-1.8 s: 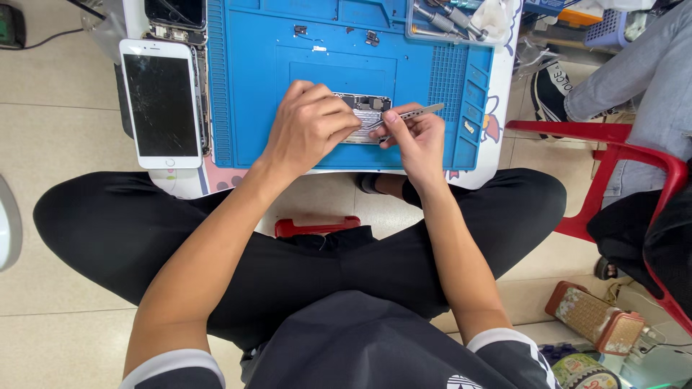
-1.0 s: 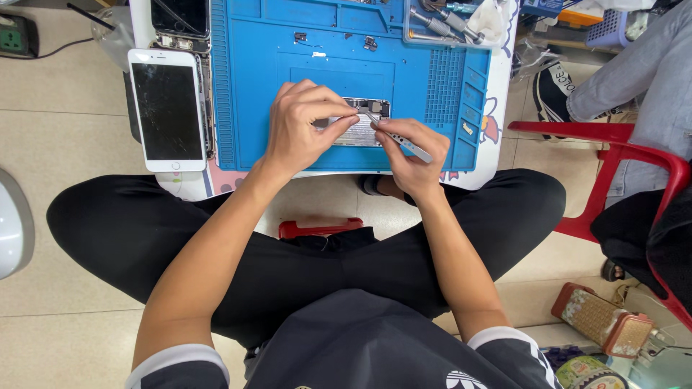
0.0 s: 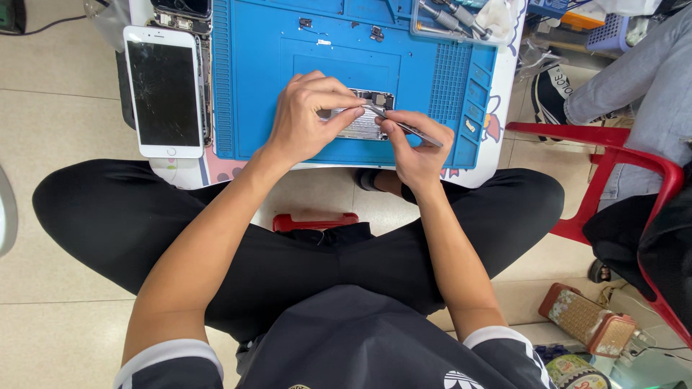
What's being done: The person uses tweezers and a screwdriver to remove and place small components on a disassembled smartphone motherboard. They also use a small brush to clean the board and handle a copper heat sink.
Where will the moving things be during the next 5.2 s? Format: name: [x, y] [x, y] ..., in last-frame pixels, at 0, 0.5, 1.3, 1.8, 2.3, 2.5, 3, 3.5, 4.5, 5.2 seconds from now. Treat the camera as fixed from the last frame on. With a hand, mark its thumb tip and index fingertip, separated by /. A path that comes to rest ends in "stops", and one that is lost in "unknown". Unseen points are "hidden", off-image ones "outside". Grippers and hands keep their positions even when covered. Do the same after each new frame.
curved metal tweezers: [407, 126] [402, 121] [384, 128] [383, 132] [379, 136] [379, 137] [378, 139] [381, 134] [387, 95] [384, 94]
left hand: [358, 106]/[366, 107] [360, 105]/[363, 102] [340, 101]/[336, 98] [340, 97]/[338, 96] [338, 94]/[337, 99] [338, 95]/[337, 101] [337, 93]/[336, 102] [338, 94]/[338, 99] stops
right hand: [380, 117]/[384, 114] [384, 115]/[383, 110] [362, 124]/[362, 122] [366, 127]/[363, 127] [362, 132]/[357, 131] [364, 133]/[356, 132] [358, 134]/[355, 134] [362, 131]/[357, 132] [369, 91]/[363, 107] [367, 91]/[362, 108]

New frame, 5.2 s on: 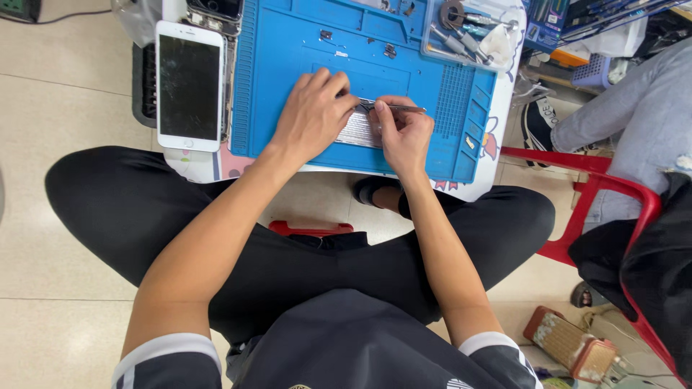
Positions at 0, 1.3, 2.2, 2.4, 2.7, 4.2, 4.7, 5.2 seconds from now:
curved metal tweezers: [394, 107] [446, 129] [449, 114] stops
grey precision screwdriver: [471, 45] [471, 45] [471, 45] [476, 43] [506, 41] [396, 79] [390, 84] [385, 85]
right hand: [380, 102]/[373, 118] [441, 123]/[437, 110] [479, 52]/[482, 46] [476, 51]/[483, 44] [503, 39]/[504, 32] [381, 85]/[379, 79] [377, 88]/[375, 85] [375, 89]/[375, 85]

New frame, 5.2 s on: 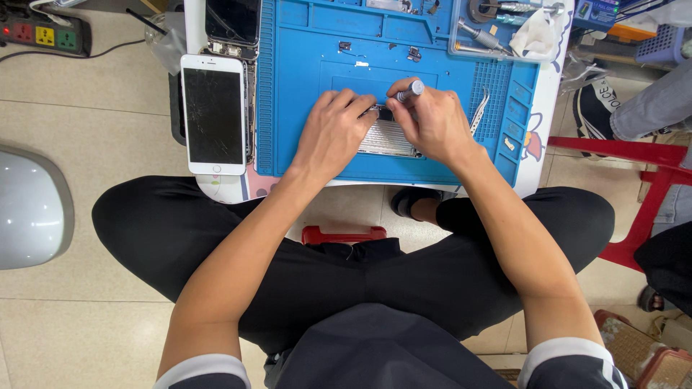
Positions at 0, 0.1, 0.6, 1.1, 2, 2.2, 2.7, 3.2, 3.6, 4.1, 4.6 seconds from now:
grey precision screwdriver: [403, 95] [401, 95] [385, 97] [415, 68] [408, 90] [410, 88] [400, 89] [399, 93] [401, 89] [396, 93] [396, 93]
left hand: [365, 113]/[373, 116] [364, 114]/[373, 118] [362, 117]/[370, 114] [363, 116]/[372, 113] [378, 116]/[382, 89] [379, 117]/[381, 98] stops
right hand: [394, 99]/[393, 95] [391, 100]/[391, 96] [380, 104]/[390, 92] [405, 77]/[443, 32] [392, 98]/[417, 66] [392, 96]/[419, 66] [388, 97]/[410, 67] [389, 97]/[407, 69] [388, 97]/[406, 70] stops

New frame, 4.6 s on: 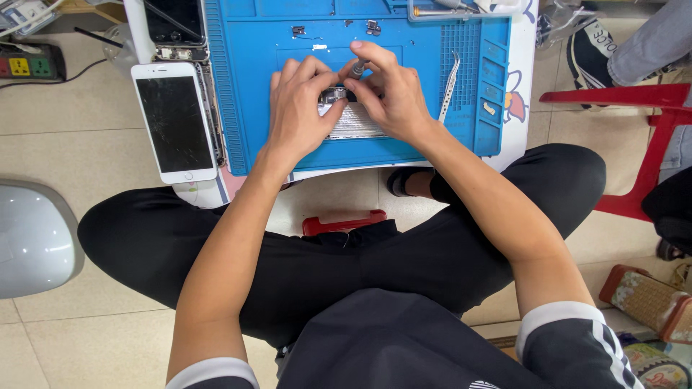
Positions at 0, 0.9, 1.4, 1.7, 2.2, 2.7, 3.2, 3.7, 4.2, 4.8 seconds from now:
grey precision screwdriver: [356, 71] [356, 71] [359, 72] [359, 71] [346, 81] [345, 87] [342, 86] [344, 92] stops
right hand: [352, 79]/[355, 47] [352, 79]/[358, 42] [350, 81]/[357, 50] [351, 80]/[360, 48] [356, 74]/[342, 56] [349, 76]/[336, 65] [343, 74]/[336, 60] [345, 74]/[349, 68] [350, 73]/[340, 68] [344, 81]/[345, 72]

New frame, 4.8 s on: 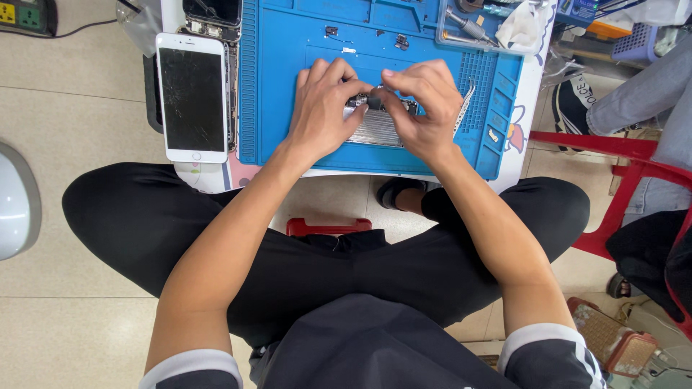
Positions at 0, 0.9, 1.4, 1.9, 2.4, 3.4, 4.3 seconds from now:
curved metal tweezers: [465, 106] [465, 106] [465, 106] [465, 106] [465, 106] [465, 106] [485, 107]
grey precision screwdriver: [375, 97] [379, 91] [378, 93] [378, 90] [380, 91] [510, 15] [495, 17]
left hand: [367, 103]/[372, 91] [357, 105]/[354, 96] [357, 104]/[358, 97] [357, 104]/[357, 97] [360, 103]/[360, 98] stops
right hand: [378, 84]/[384, 76] [380, 79]/[384, 70] [376, 79]/[384, 75] [377, 77]/[387, 74] [379, 76]/[392, 81] [533, 24]/[546, 15] [469, 111]/[480, 89]

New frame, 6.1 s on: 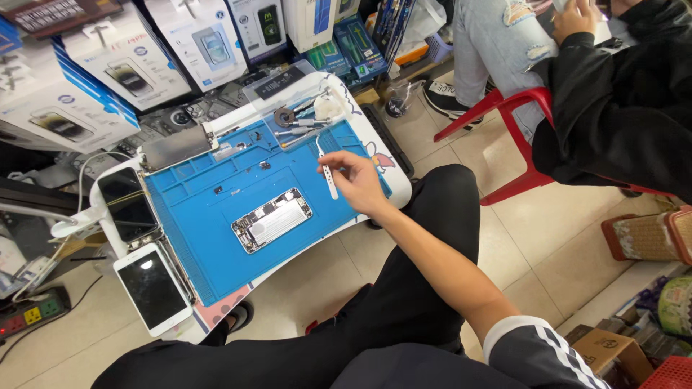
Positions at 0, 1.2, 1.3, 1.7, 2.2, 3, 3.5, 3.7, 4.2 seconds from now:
curved metal tweezers: [327, 170] [327, 167] [326, 164] [320, 171] [316, 177] [317, 177] [293, 195] stops
left hand: outside [286, 231]/[277, 206] [285, 232]/[277, 206] [284, 233]/[279, 207] [285, 233]/[281, 210] [285, 233]/[282, 208] [280, 219]/[280, 218] [275, 217]/[277, 216] [268, 206]/[270, 206]
right hand: [331, 170]/[319, 159] [326, 169]/[328, 169] [325, 165]/[324, 166] [318, 173]/[314, 168] [315, 182]/[315, 181] [315, 181]/[315, 182] [290, 206]/[289, 207] [290, 202]/[290, 205] [286, 202]/[287, 198]

